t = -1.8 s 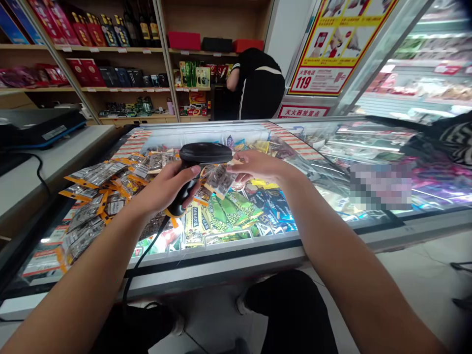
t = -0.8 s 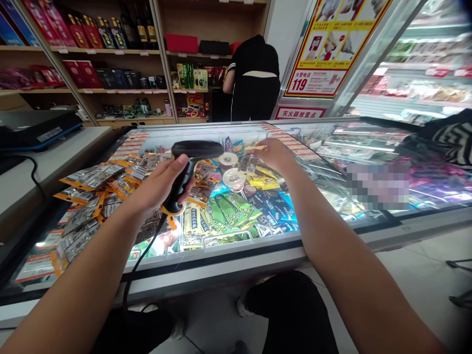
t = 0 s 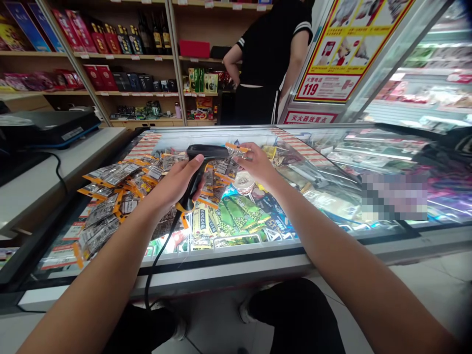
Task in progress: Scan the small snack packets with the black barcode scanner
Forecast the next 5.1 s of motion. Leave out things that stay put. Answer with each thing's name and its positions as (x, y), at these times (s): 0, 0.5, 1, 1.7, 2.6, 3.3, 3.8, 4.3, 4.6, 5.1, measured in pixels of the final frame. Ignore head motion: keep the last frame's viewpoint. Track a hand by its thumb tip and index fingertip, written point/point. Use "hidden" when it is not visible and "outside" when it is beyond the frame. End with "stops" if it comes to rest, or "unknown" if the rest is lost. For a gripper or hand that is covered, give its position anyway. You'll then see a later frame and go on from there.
black barcode scanner: (201, 165) (204, 166) (192, 156) (195, 162) (197, 158) (199, 159) (210, 170) (213, 171) (214, 172) (205, 164)
orange-edged snack packet: (235, 157) (236, 157) (268, 158) hidden hidden hidden hidden hidden hidden hidden
orange-edged snack packet: hidden hidden hidden (232, 162) (265, 160) hidden hidden hidden hidden hidden
orange-edged snack packet: hidden hidden hidden hidden hidden (217, 177) (238, 149) (238, 142) (237, 142) (258, 166)
left hand: (205, 154)/(202, 180) (209, 157)/(206, 182) (193, 139)/(200, 162) (201, 147)/(201, 171) (200, 147)/(203, 166) (206, 147)/(204, 167) (215, 162)/(211, 182) (218, 165)/(213, 185) (219, 167)/(214, 193) (208, 155)/(207, 182)
right hand: (233, 157)/(237, 148) (237, 155)/(237, 147) (267, 160)/(274, 147) (226, 163)/(233, 153) (257, 164)/(274, 139) (215, 171)/(220, 166) (228, 156)/(237, 159) (229, 164)/(231, 156) (228, 165)/(230, 157) (261, 157)/(258, 156)

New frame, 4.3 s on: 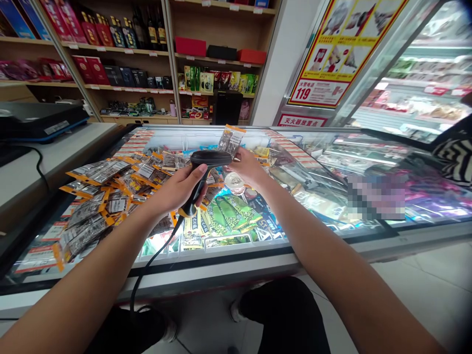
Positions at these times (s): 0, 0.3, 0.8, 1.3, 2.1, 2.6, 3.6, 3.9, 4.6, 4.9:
black barcode scanner: (204, 170) (205, 170) (196, 163) (197, 162) (190, 162) (187, 161) (198, 167) (199, 167) (166, 146) (161, 144)
orange-edged snack packet: (231, 142) (230, 141) (250, 166) hidden hidden hidden hidden hidden hidden hidden
orange-edged snack packet: hidden hidden (210, 177) (211, 174) (224, 153) (252, 162) hidden hidden hidden hidden
orange-edged snack packet: (203, 194) (203, 194) (203, 194) (203, 194) (203, 194) (203, 194) (227, 168) (228, 168) hidden hidden
left hand: (210, 163)/(205, 184) (210, 166)/(205, 192) (200, 154)/(198, 181) (200, 154)/(199, 182) (191, 142)/(195, 167) (186, 141)/(194, 166) (203, 158)/(198, 185) (204, 158)/(198, 182) (162, 124)/(179, 152) (154, 121)/(179, 146)
right hand: (221, 163)/(224, 155) (221, 164)/(223, 156) (254, 157)/(251, 156) (205, 186)/(207, 164) (219, 163)/(223, 155) (256, 155)/(261, 148) (231, 164)/(225, 151) (233, 162)/(229, 150) (170, 224)/(164, 198) (159, 237)/(155, 204)

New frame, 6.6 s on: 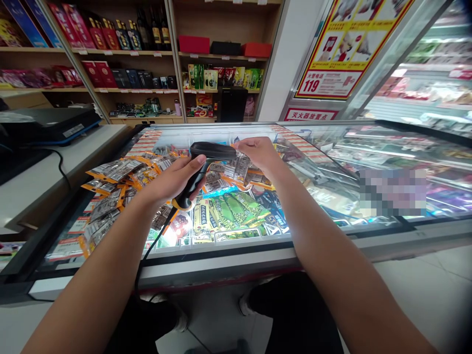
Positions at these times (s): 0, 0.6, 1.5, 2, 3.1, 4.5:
black barcode scanner: (205, 162) (200, 157) (201, 159) (203, 161) (204, 160) (193, 155)
orange-edged snack packet: hidden hidden (221, 168) (226, 161) (240, 149) (231, 141)
left hand: (208, 155)/(203, 180) (206, 147)/(199, 170) (208, 150)/(201, 174) (210, 152)/(201, 172) (210, 152)/(203, 177) (192, 133)/(202, 159)
right hand: (233, 145)/(234, 149) (235, 163)/(239, 157) (220, 178)/(221, 161) (228, 164)/(224, 154) (238, 153)/(243, 153) (231, 146)/(245, 148)

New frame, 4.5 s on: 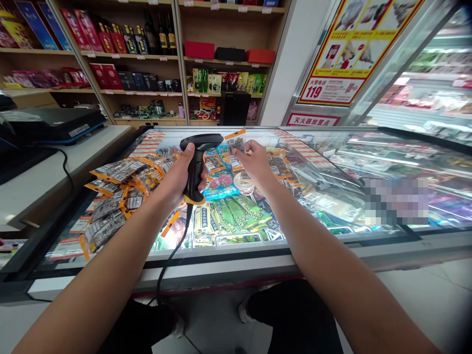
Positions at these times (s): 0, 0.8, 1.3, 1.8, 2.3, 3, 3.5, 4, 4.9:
black barcode scanner: (197, 157) (183, 149) (186, 153) (190, 156) (184, 151) (178, 148) (183, 150) (197, 159) (172, 145)
orange-edged snack packet: (235, 145) (264, 165) hidden hidden hidden hidden hidden hidden hidden
orange-edged snack packet: hidden hidden (211, 165) (221, 148) (229, 147) hidden hidden hidden hidden
orange-edged snack packet: hidden hidden hidden hidden hidden (198, 176) (221, 159) (227, 156) hidden
left hand: (197, 136)/(205, 162) (181, 131)/(189, 154) (186, 136)/(191, 158) (188, 136)/(198, 160) (181, 131)/(191, 156) (172, 125)/(187, 152) (181, 130)/(189, 156) (200, 141)/(202, 166) (164, 121)/(181, 146)
right hand: (234, 149)/(248, 152) (255, 160)/(263, 146) (208, 167)/(215, 164) (221, 151)/(226, 146) (227, 151)/(233, 141) (191, 184)/(189, 173) (217, 154)/(218, 155) (227, 146)/(222, 146) (197, 180)/(201, 167)

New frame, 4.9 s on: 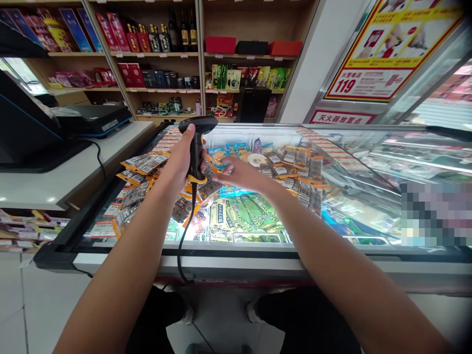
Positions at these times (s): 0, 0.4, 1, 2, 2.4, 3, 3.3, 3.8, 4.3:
black barcode scanner: (197, 140) (204, 144) (227, 158) (224, 154) (219, 150) (213, 147) (214, 147) (220, 154) (213, 149)
orange-edged snack packet: (212, 171) (224, 163) (252, 158) (256, 156) (307, 156) hidden hidden hidden hidden
orange-edged snack packet: hidden hidden hidden hidden hidden (221, 177) (240, 166) (249, 155) (269, 164)
left hand: (192, 116)/(205, 142) (205, 123)/(210, 149) (235, 149)/(222, 171) (231, 143)/(221, 165) (225, 137)/(221, 160) (219, 131)/(216, 157) (220, 134)/(216, 158) (227, 140)/(221, 163) (219, 134)/(216, 157)
right hand: (217, 176)/(221, 163) (229, 155)/(226, 153) (252, 141)/(247, 145) (262, 138)/(257, 141) (313, 140)/(311, 138) (213, 182)/(224, 174) (241, 163)/(242, 155) (253, 151)/(253, 147) (263, 160)/(268, 150)

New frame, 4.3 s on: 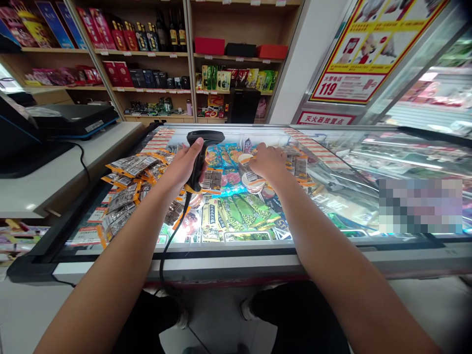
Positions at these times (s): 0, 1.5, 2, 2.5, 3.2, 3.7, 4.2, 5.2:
black barcode scanner: (201, 150) (189, 144) (186, 142) (188, 142) (222, 167) (212, 157) (194, 146) (211, 156)
orange-edged snack packet: (212, 181) (257, 167) hidden hidden hidden hidden hidden hidden
orange-edged snack packet: hidden hidden (203, 159) (204, 156) (246, 145) (249, 163) hidden hidden
orange-edged snack packet: hidden hidden hidden hidden hidden hidden (205, 177) (246, 163)
left hand: (207, 135)/(205, 158) (193, 129)/(193, 151) (187, 125)/(190, 149) (191, 127)/(194, 150) (229, 160)/(219, 182) (218, 146)/(212, 169) (198, 131)/(199, 154) (216, 148)/(210, 168)
right hand: (252, 160)/(256, 150) (244, 169)/(252, 155) (205, 156)/(207, 160) (205, 159)/(211, 157) (252, 135)/(247, 137) (250, 149)/(251, 155) (198, 184)/(207, 171) (249, 149)/(247, 151)

